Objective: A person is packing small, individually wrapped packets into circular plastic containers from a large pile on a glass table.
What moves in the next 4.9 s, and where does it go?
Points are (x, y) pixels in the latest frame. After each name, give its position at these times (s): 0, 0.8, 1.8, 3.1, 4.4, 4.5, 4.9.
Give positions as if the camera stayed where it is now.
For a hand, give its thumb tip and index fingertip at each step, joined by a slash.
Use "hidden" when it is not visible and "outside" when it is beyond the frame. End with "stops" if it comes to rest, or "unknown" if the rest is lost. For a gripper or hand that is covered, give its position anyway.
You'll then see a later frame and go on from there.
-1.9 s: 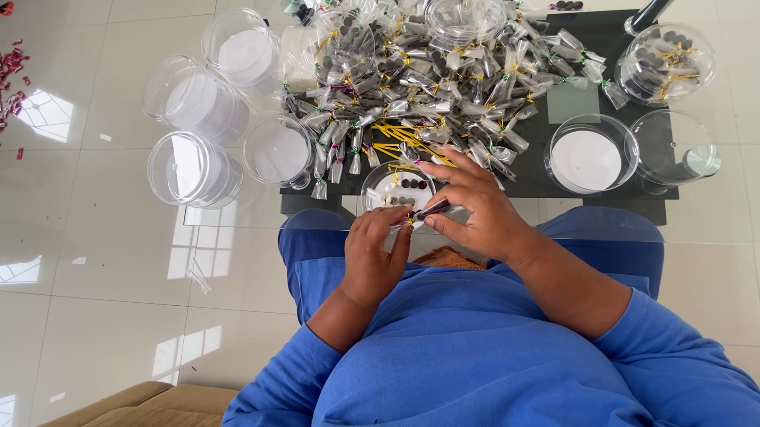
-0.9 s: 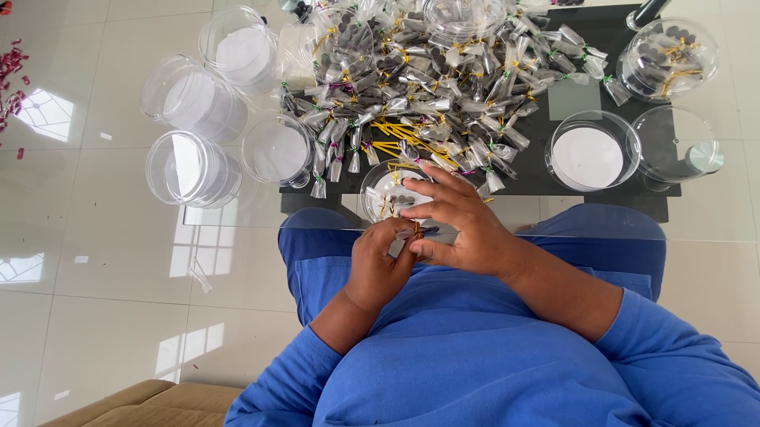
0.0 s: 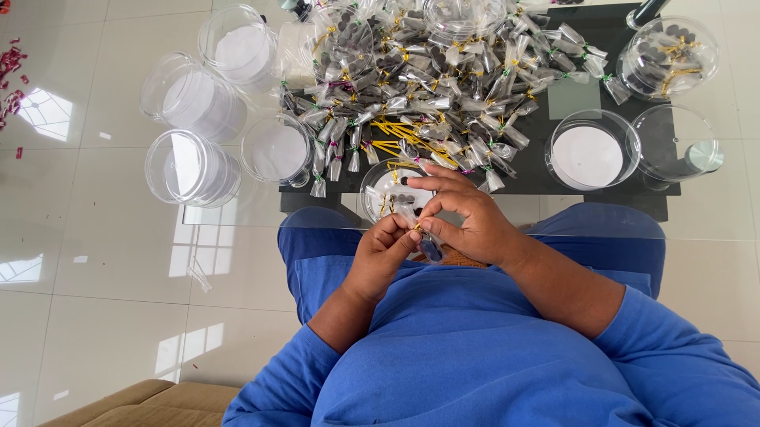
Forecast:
clear packet of dark discs with gold tie: (422, 235) (425, 236) (415, 225) (409, 221) (420, 225) (421, 226) (423, 236)
left hand: (423, 231)/(421, 230) (428, 240)/(426, 234) (411, 229)/(410, 221) (403, 223)/(407, 219) (420, 229)/(416, 223) (421, 229)/(418, 224) (413, 230)/(418, 232)
right hand: (420, 221)/(421, 221) (425, 219)/(432, 221) (421, 217)/(424, 218) (410, 233)/(414, 217) (421, 223)/(423, 227) stops

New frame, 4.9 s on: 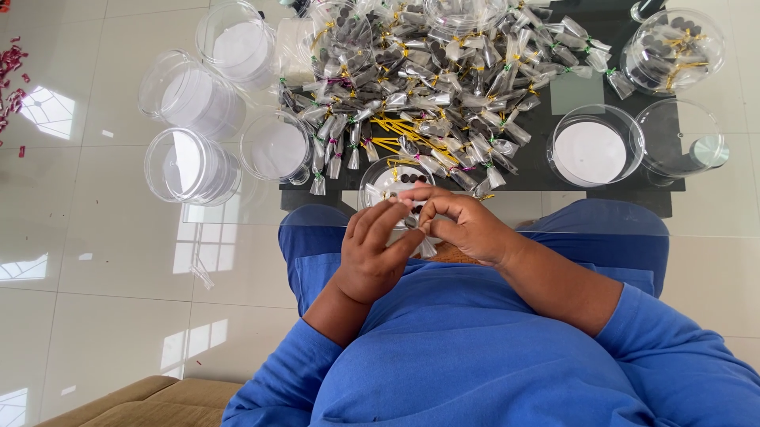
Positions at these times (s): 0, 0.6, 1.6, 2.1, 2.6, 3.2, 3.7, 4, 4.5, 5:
clear packet of dark discs with gold tie: (423, 235) (424, 233) (402, 186) (395, 184) stops
left hand: (412, 229)/(417, 231) (421, 230)/(420, 225) (396, 222)/(391, 198) (421, 230)/(405, 191) (421, 230)/(407, 192) (420, 229)/(408, 194) (426, 240)/(402, 184) (370, 199)/(334, 159) (361, 184)/(330, 152) (361, 184)/(331, 151)
right hand: (424, 224)/(423, 231) (422, 225)/(425, 229) (415, 175)/(420, 176) (412, 184)/(416, 178) (419, 181)/(411, 176) (420, 187)/(412, 176) (439, 175)/(434, 149) (441, 168)/(434, 145) (370, 142)/(356, 127) (339, 112)/(339, 107)

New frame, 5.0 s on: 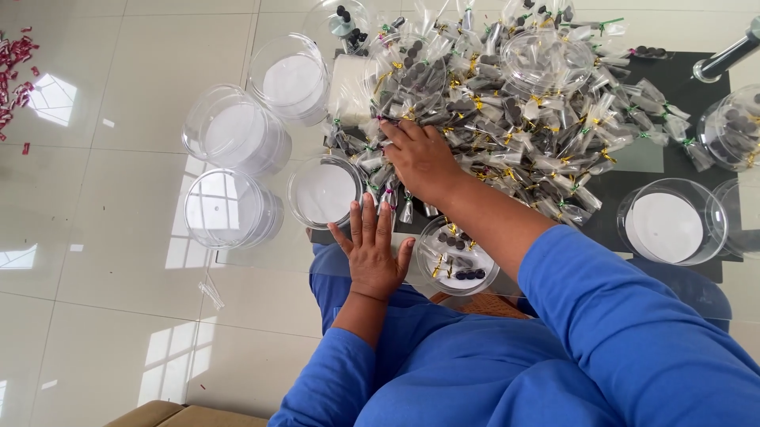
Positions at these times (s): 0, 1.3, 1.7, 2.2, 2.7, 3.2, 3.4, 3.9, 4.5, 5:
clear packet of dark discs with gold tie: hidden (553, 257) (572, 247) (574, 241) (546, 244) (501, 270) (501, 263) (496, 263) stops
left hand: (414, 239)/(387, 204) (447, 288)/(442, 246) (504, 340)/(523, 307) (515, 330)/(539, 300) (513, 311)/(524, 284) (495, 268)/(503, 264) (491, 264)/(492, 258) (489, 268)/(486, 261) (488, 267)/(482, 260) (489, 272)/(485, 251)
right hand: (394, 158)/(393, 153) (561, 255)/(544, 255) (583, 247)/(566, 246) (587, 240)/(570, 239) (556, 243)/(539, 240) (509, 267)/(503, 267) (507, 269)/(498, 257) (505, 261)/(500, 258) (506, 266)/(498, 257) (499, 262)/(500, 259)

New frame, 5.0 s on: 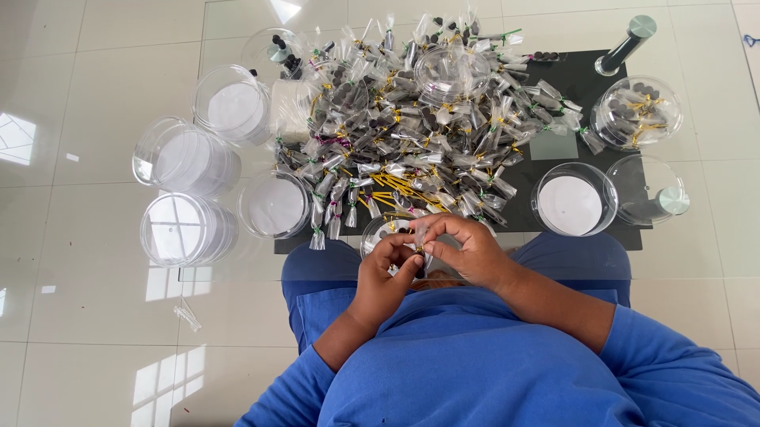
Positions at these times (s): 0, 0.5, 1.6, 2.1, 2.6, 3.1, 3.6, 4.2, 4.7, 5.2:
left hand: (419, 258)/(415, 240) (422, 253)/(420, 246) (423, 262)/(416, 257) (422, 262)/(415, 253) (416, 262)/(417, 252) (415, 257)/(418, 260) (419, 259)/(419, 260) (420, 263)/(412, 255) (419, 263)/(413, 258) (419, 258)/(426, 258)

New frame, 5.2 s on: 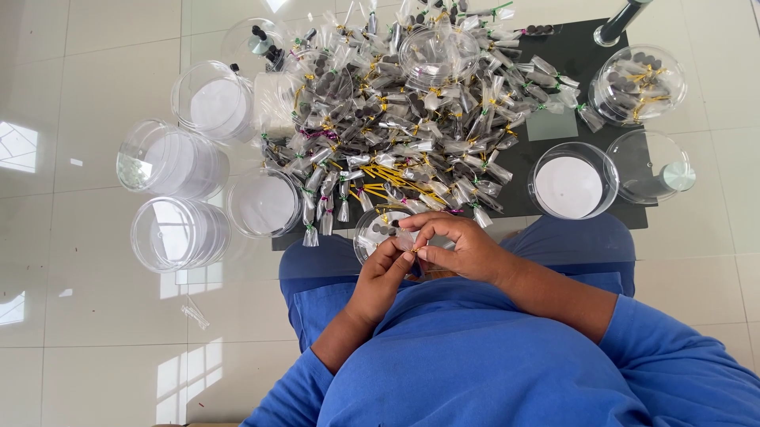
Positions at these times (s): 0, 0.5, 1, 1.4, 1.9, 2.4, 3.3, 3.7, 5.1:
clear packet of dark discs with gold tie: (413, 251) (414, 251) (413, 246) (408, 245) (406, 241) (409, 241) (401, 239) (405, 241) (411, 245)
left hand: (412, 252)/(419, 252) (415, 254)/(419, 254) (422, 261)/(413, 247) (419, 258)/(415, 247) (417, 257)/(410, 241) (421, 258)/(410, 238) (407, 252)/(397, 231) (413, 256)/(402, 235) (413, 259)/(409, 238)
right hand: (417, 252)/(418, 250) (416, 254)/(417, 251) (416, 244)/(413, 242) (418, 246)/(406, 239) (417, 241)/(410, 236) (417, 241)/(416, 238) (417, 249)/(409, 240) (412, 250)/(411, 233) (419, 247)/(425, 244)

